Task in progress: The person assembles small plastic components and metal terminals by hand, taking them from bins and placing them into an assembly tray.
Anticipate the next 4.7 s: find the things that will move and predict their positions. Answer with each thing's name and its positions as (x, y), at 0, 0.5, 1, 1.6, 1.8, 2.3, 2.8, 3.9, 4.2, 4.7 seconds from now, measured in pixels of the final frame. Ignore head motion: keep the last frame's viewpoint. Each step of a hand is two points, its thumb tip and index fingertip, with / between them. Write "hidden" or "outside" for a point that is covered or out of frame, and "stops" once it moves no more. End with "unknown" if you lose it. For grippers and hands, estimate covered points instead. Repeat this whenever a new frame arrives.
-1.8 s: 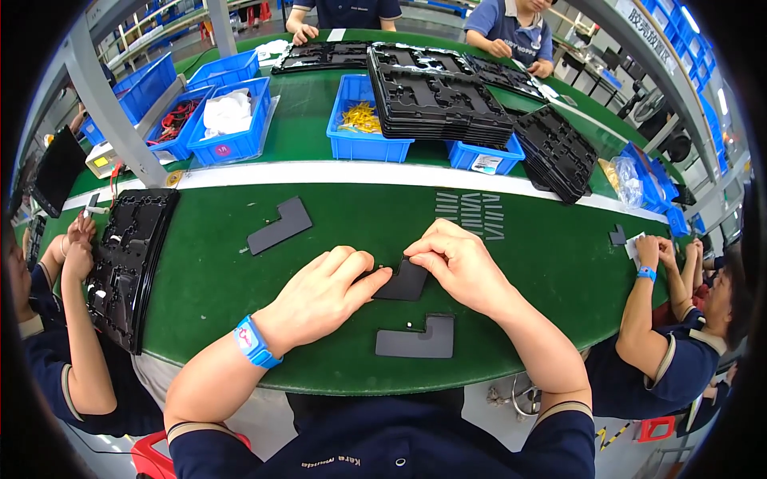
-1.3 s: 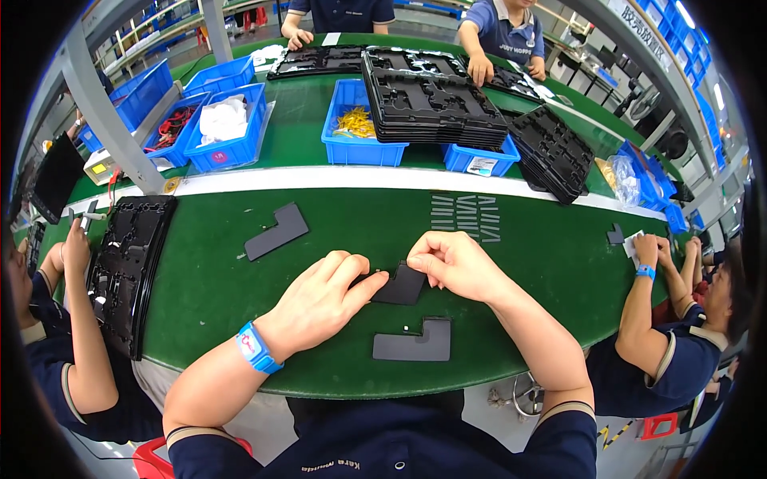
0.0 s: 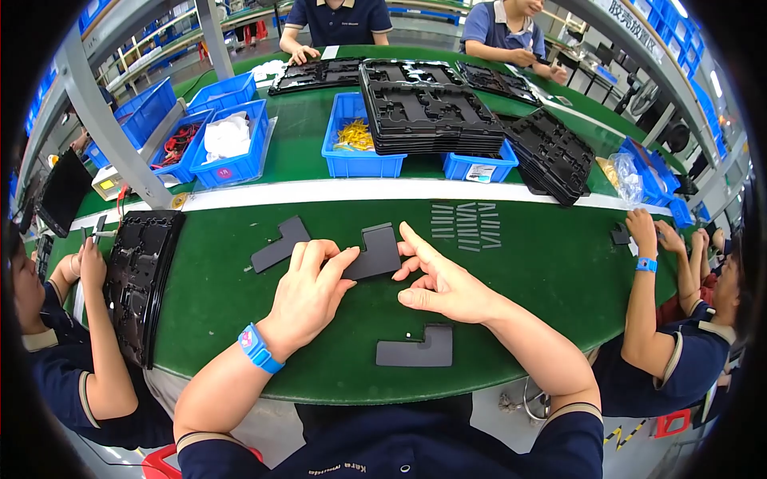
dark gray L-shaped plastic part: (372, 257) (366, 255) (280, 236) (281, 242) stops
dark gray L-shaped plastic part: (418, 351) (418, 351) (418, 351) (422, 351) (419, 347) (394, 285) (397, 286) (383, 257) (382, 255) (385, 262)
thin gray strip: hidden hidden hidden hidden (437, 236) (406, 259) (405, 263) (390, 227) (387, 225) (393, 232)
left hand: (344, 284)/(354, 250) (337, 281)/(348, 249) (266, 265)/(261, 238) (390, 373)/(416, 336) (382, 368)/(411, 328) (360, 308)/(379, 276) (364, 306)/(387, 276) (355, 284)/(365, 248) (352, 281)/(362, 247) (352, 285)/(368, 250)
right hand: (398, 296)/(400, 224) (415, 285)/(410, 217) (465, 251)/(473, 246) (451, 246)/(461, 242) (446, 247)/(446, 239) (423, 261)/(415, 255) (415, 260)/(410, 257) (421, 246)/(403, 231) (409, 274)/(401, 222) (414, 255)/(408, 224)

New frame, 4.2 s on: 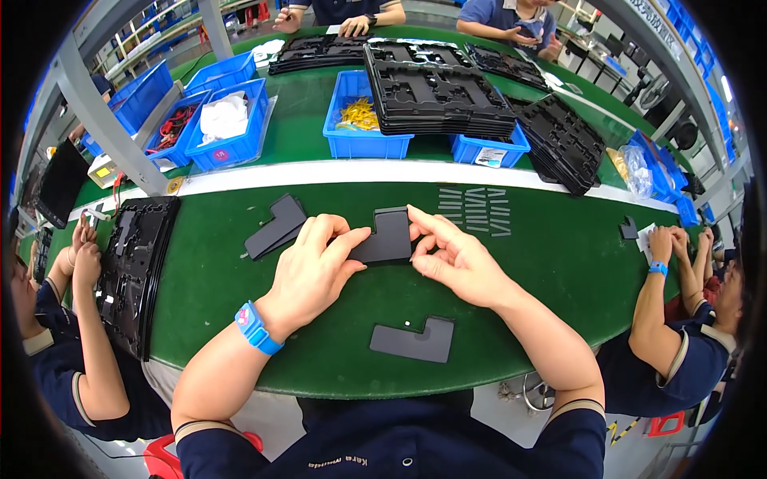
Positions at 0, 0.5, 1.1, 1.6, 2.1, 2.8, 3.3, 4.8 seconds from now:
dark gray L-shaped plastic part: (385, 242) (388, 250) (404, 281) (274, 206) (279, 226) (276, 231) stops
dark gray L-shaped plastic part: (415, 342) (415, 342) (415, 342) (415, 342) (415, 342) (421, 340) (398, 290) (383, 254)
thin gray strip: (391, 210) (397, 218) (328, 195) (280, 180) hidden hidden hidden hidden
thin gray strip: hidden hidden hidden hidden hidden (471, 226) (406, 260) (391, 223)
left hand: (353, 268)/(363, 233) (352, 273)/(370, 237) (368, 289)/(388, 264) (255, 225)/(256, 193) (275, 250)/(264, 205) (377, 352)/(411, 323) (363, 313)/(384, 278) (353, 283)/(366, 245)
right hand: (414, 263)/(405, 207) (419, 243)/(413, 210) (412, 247)/(417, 255) (485, 217)/(492, 214) (501, 242)/(508, 234) (471, 222)/(479, 219) (418, 261)/(416, 256) (416, 256)/(405, 229)

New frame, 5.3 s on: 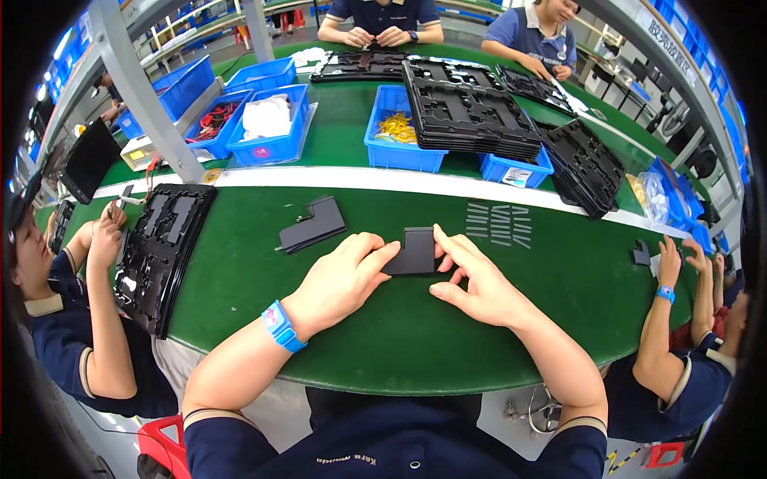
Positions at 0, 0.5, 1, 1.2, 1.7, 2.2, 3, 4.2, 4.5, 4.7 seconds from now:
dark gray L-shaped plastic part: (409, 256) (333, 205) (320, 217) (325, 217) (244, 225) (232, 236) stops
dark gray L-shaped plastic part: hidden hidden (641, 255) (641, 255) (641, 255) (641, 255) (641, 255) (648, 250) (644, 250) (621, 263)
thin gray strip: (418, 229) (334, 179) hidden hidden hidden hidden hidden hidden hidden hidden
left hand: (380, 281)/(395, 246) (319, 230)/(320, 201) (311, 243)/(304, 204) (312, 243)/(301, 204) (249, 252)/(224, 220) (310, 232)/(328, 217) (540, 472)/(571, 475) (461, 352)/(527, 318) (464, 347)/(519, 310) (452, 347)/(493, 321)
right hand: (433, 291)/(430, 224) (443, 286)/(432, 234) (447, 273)/(432, 248) (452, 272)/(439, 249) (454, 265)/(440, 243) (448, 267)/(435, 247) (439, 281)/(429, 261) (622, 259)/(622, 240) (622, 254)/(613, 231) (603, 278)/(590, 235)

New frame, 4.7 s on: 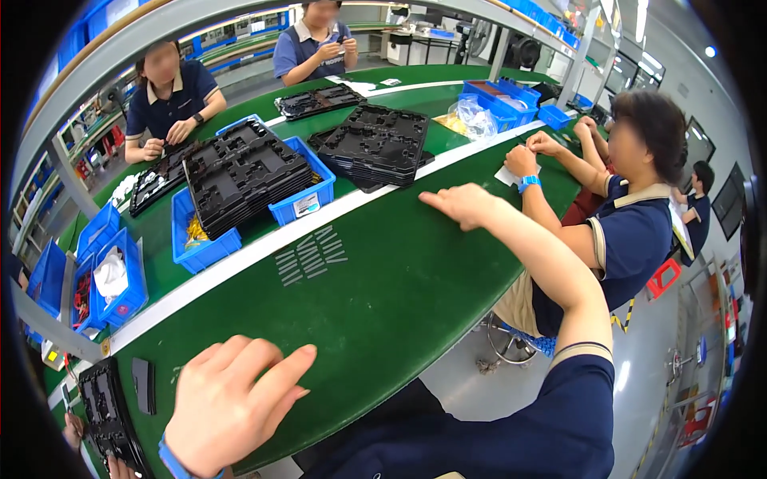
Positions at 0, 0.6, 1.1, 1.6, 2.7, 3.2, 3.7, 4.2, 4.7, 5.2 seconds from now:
dark gray L-shaped plastic part: (460, 199) (324, 363) (330, 371) (331, 374) (285, 338) (287, 339) (288, 339) (290, 340) (265, 325) (262, 325)
thin gray strip: hidden hidden hidden hidden (277, 315) (280, 316) (283, 318) (285, 318) (259, 302) (255, 301)
left hand: (293, 395)/(300, 362) (267, 360)/(263, 354) (317, 403)/(304, 370) (322, 408)/(316, 378) (271, 368)/(265, 334) unknown
right hand: (456, 221)/(416, 196) (306, 323)/(292, 301) (323, 280)/(326, 271) (303, 281)/(306, 274) (283, 311)/(280, 310) unknown

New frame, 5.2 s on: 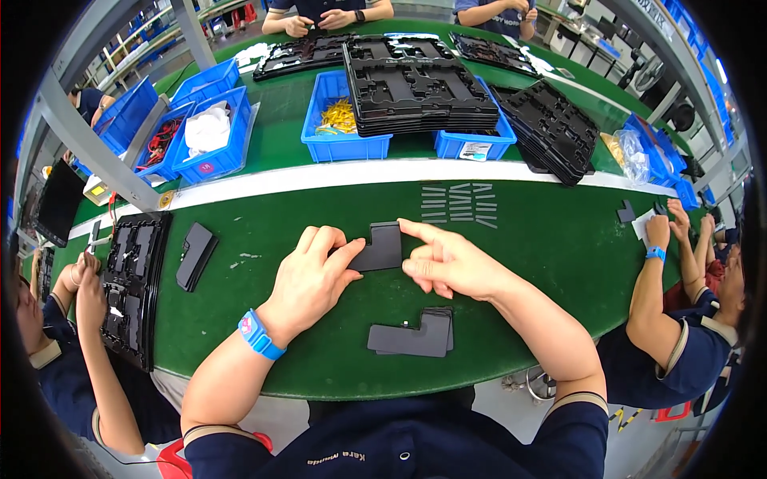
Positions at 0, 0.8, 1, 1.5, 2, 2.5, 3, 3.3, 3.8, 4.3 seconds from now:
dark gray L-shaped plastic part: (376, 251) (355, 245) (333, 237) (328, 242) stops
dark gray L-shaped plastic part: (412, 338) (412, 338) (412, 338) (419, 341) (401, 296) (396, 284) (398, 284) (399, 287) (372, 245) (374, 247)
thin gray strip: (383, 224) (365, 219) (345, 215) (344, 217) (344, 217) (344, 217) (344, 217) (344, 217) hidden hidden
thin gray strip: hidden hidden hidden (462, 258) (424, 240) (404, 257) (403, 259) (406, 265) (375, 214) (378, 216)
left hand: (350, 278)/(362, 243) (329, 269)/(339, 236) (328, 264)/(333, 230) (390, 364)/(416, 323) (367, 320)/(392, 282) (360, 305)/(382, 272) (361, 302)/(384, 271) (364, 305)/(388, 274) (346, 279)/(357, 237) (345, 277)/(357, 236)
right hand: (404, 261)/(400, 225) (465, 201)/(462, 208) (486, 220)/(492, 217) (465, 255)/(470, 248) (435, 241)/(425, 235) (412, 250)/(409, 251) (407, 257)/(405, 255) (407, 261)/(414, 265) (411, 247)/(398, 211) (405, 266)/(390, 211)

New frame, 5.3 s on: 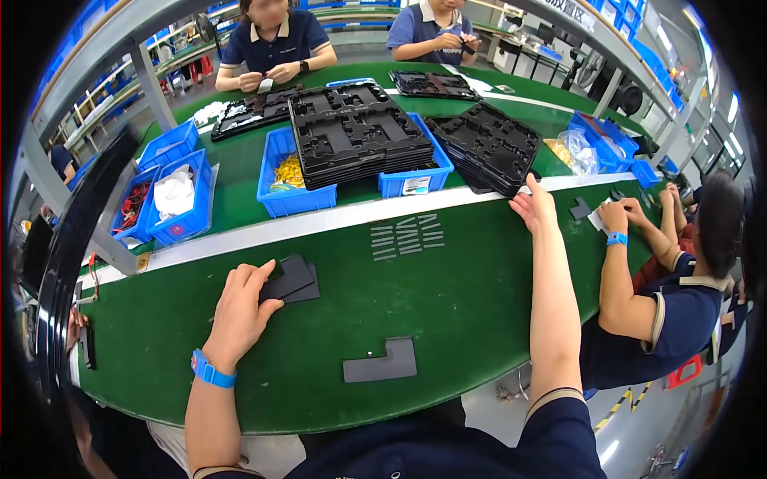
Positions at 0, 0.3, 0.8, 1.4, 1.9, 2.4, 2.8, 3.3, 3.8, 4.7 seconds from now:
dark gray L-shaped plastic part: (286, 279) (286, 280) (259, 276) (271, 270) (275, 268) (271, 272) (273, 271) (275, 269) (276, 267) (225, 295)
stack of black plastic trays: (491, 144) (492, 141) (494, 145) (508, 150) (506, 109) (412, 129) (337, 195) (266, 305) (163, 314) hidden
left hand: (276, 306)/(270, 265) (281, 310)/(273, 267) (269, 301)/(256, 264) (268, 294)/(254, 264) (270, 294)/(259, 265) (266, 295)/(254, 263) (261, 301)/(254, 269) (118, 320)/(181, 305) (270, 295)/(264, 262) (349, 361)/(348, 320)
right hand: (527, 170)/(524, 185) (522, 167)/(516, 187) (523, 165)/(519, 178) (547, 173)/(541, 174) (558, 167)/(548, 163) (513, 167)/(492, 162) (469, 195)/(441, 190) (382, 261)/(351, 255) (367, 332)/(324, 277) (416, 258)/(423, 256)

